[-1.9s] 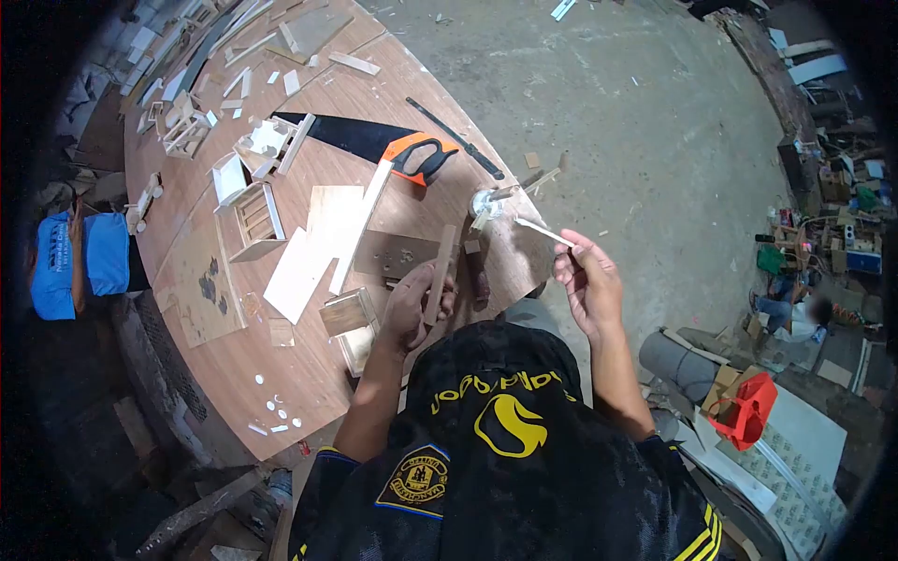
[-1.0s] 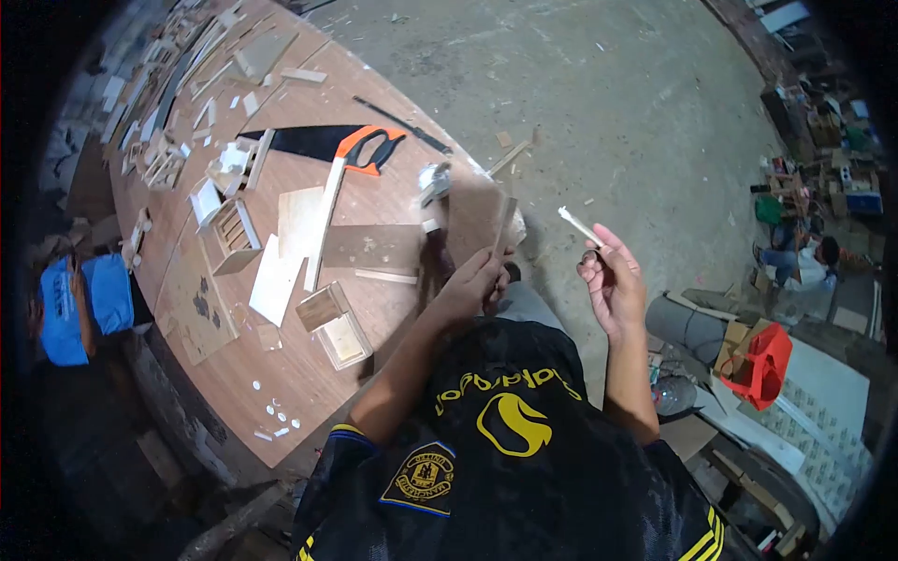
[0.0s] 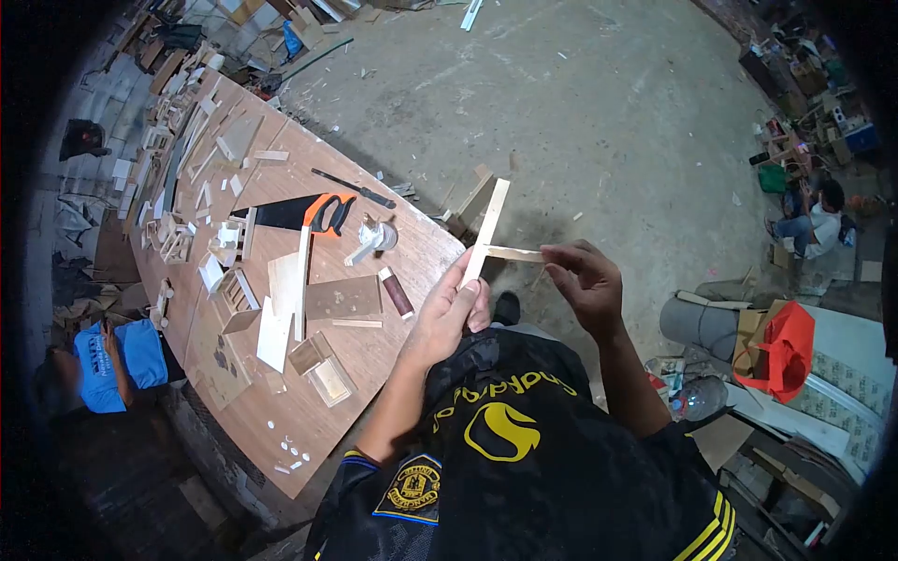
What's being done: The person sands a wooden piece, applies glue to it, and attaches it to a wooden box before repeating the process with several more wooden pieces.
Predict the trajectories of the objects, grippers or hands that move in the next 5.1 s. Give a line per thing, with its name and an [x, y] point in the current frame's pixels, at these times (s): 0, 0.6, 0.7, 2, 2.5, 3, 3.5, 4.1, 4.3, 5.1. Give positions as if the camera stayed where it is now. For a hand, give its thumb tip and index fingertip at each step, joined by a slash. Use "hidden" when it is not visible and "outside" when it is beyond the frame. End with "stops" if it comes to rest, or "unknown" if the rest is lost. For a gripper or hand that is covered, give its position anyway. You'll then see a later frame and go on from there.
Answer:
flat wooden block: [488, 231] [477, 225] [466, 226] [337, 247] [346, 241] [350, 239] [317, 242] [375, 222] [415, 221] [461, 207]
thin wooden glue stick: [518, 254] [522, 222] [491, 252] [366, 233] [365, 231] [362, 233] [369, 245] [385, 247] [454, 225] [520, 199]
left hand: [476, 282]/[482, 248] [465, 277]/[469, 246] [452, 277]/[458, 247] [336, 264]/[346, 255] [341, 259]/[353, 250] [347, 256]/[356, 246] [314, 263]/[326, 253] [352, 270]/[369, 244] [388, 263]/[404, 238] [430, 258]/[439, 230]
right hand: [549, 269]/[546, 251] [545, 253]/[544, 233] [530, 258]/[525, 240] [367, 236]/[371, 231] [369, 237]/[369, 228] [362, 238]/[367, 233] [386, 239]/[386, 239] [423, 259]/[412, 242] [482, 250]/[481, 234] [538, 234]/[540, 220]

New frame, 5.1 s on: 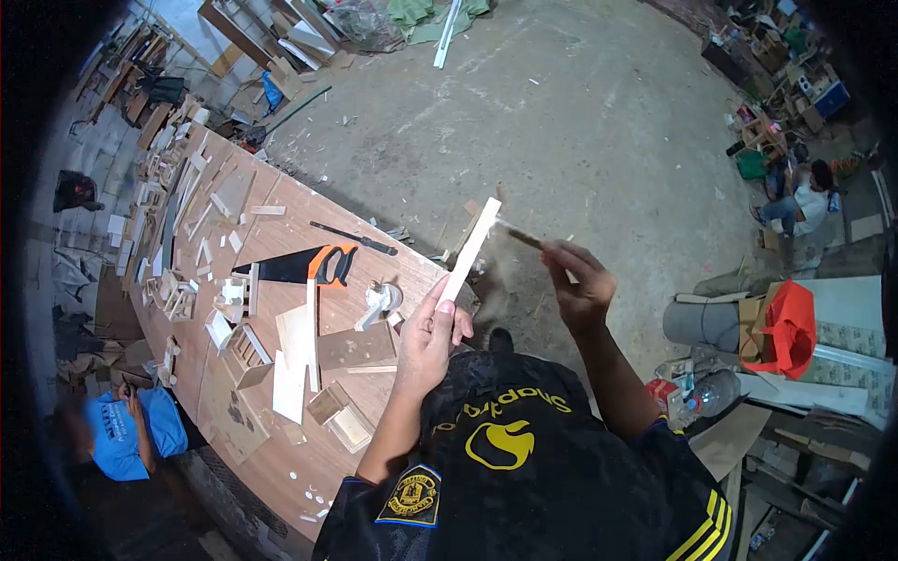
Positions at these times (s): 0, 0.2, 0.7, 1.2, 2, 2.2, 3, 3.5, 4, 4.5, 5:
flat wooden block: [470, 251] [465, 255] [469, 261] [464, 262] [469, 263] [470, 263] [469, 264] [462, 267] [440, 282] [435, 315] [413, 294]
thin wooden glue stick: [523, 237] [498, 264] [491, 281] [515, 254] [516, 258] [522, 240] [526, 227] [482, 287] [529, 211] [466, 204] [493, 227]
left hand: [448, 301]/[451, 274] [446, 306]/[449, 278] [442, 312]/[448, 285] [438, 312]/[446, 288] [441, 315]/[448, 288] [443, 312]/[451, 286] [440, 314]/[448, 290] [434, 317]/[443, 292] [410, 320]/[423, 299] [392, 337]/[415, 327] [368, 326]/[394, 324]
right hand: [543, 266]/[544, 254] [533, 274]/[533, 264] [538, 278]/[538, 270] [544, 270]/[544, 261] [549, 263]/[539, 253] [551, 261]/[546, 250] [545, 265]/[549, 258] [526, 294]/[522, 284] [544, 248]/[544, 234] [489, 226]/[481, 223] [511, 262]/[494, 246]

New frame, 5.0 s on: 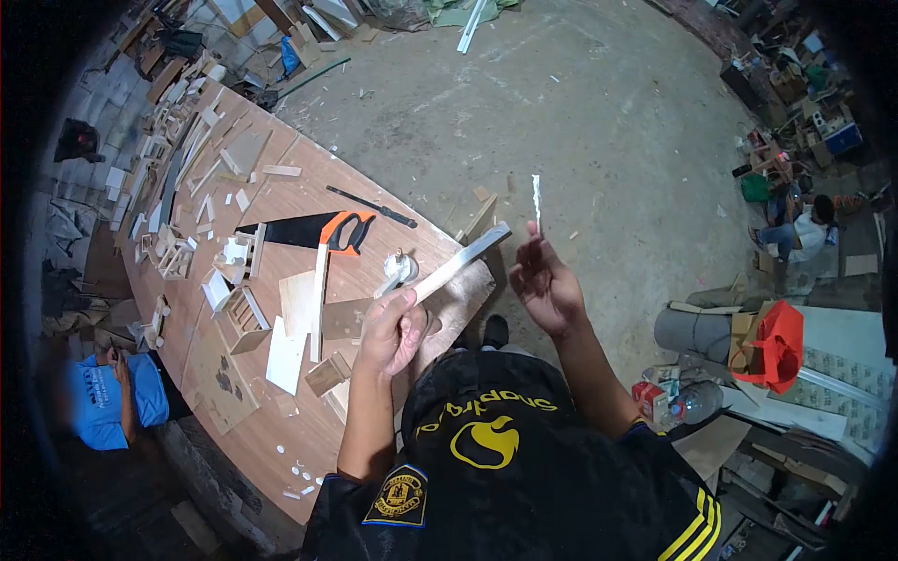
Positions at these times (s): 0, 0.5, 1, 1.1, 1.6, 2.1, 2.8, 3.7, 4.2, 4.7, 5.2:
flat wooden block: [457, 262] [466, 261] [459, 258] [454, 260] [399, 272] [400, 302] [410, 326] [369, 350] [345, 320] stops
thin wooden glue stick: [537, 208] [577, 241] [573, 244] [569, 249] [512, 258] [465, 256] [412, 291] [388, 324] [400, 264] [399, 264] [391, 266]
left hand: [407, 290]/[433, 291] [406, 287]/[435, 295] [409, 304]/[423, 277] [408, 301]/[407, 270] [364, 288]/[371, 267] [358, 290]/[377, 272] [376, 298]/[396, 288] [349, 329]/[364, 304] [325, 312]/[332, 301] [333, 306]/[339, 299] [332, 306]/[337, 300]
right hand: [551, 243]/[535, 226] [505, 273]/[521, 256] [490, 262]/[513, 254] [484, 264]/[510, 260] [452, 281]/[472, 274] [494, 266]/[489, 281] [455, 297]/[439, 286] [425, 312]/[404, 302] [414, 264]/[414, 258] [402, 267]/[407, 261] [391, 268]/[395, 263]

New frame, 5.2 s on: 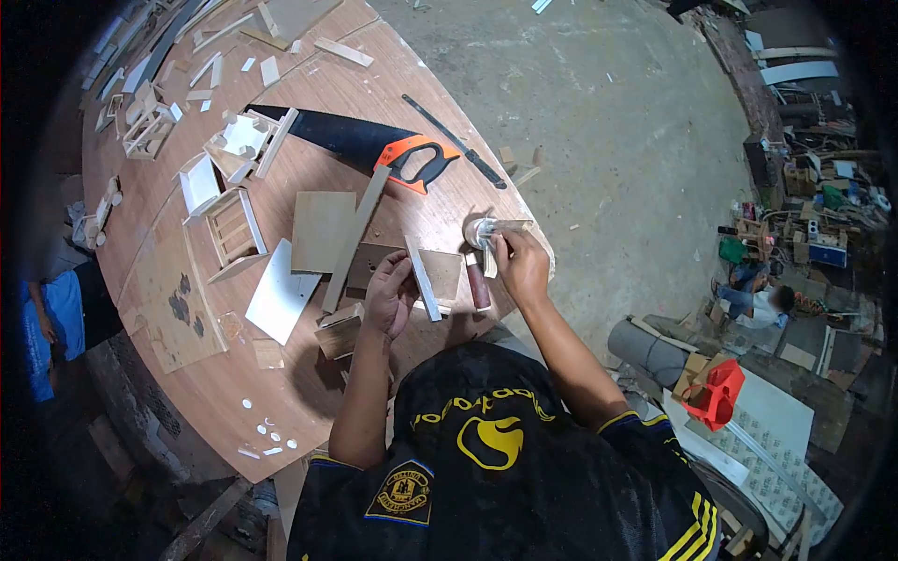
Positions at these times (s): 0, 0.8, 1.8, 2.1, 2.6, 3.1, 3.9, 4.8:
flat wooden block: [422, 278] [502, 301] [565, 324] [573, 328] [580, 332] [548, 329] [475, 316] [475, 316]
thin wooden glue stick: [497, 236] [546, 288] [605, 295] [617, 302] [637, 281] [601, 289] [549, 262] [542, 274]
left hand: [405, 261]/[409, 252] [487, 269]/[500, 255] [568, 293]/[575, 279] [581, 296]/[584, 281] [588, 305]/[592, 293] [552, 300]/[560, 286] [472, 284]/[489, 271] [473, 288]/[488, 275]
right hand: [498, 239]/[501, 233] [582, 301]/[578, 285] [639, 303]/[640, 293] [653, 310]/[656, 298] [655, 306]/[660, 294] [637, 299]/[639, 286] [587, 288]/[588, 273] [578, 285]/[567, 273]

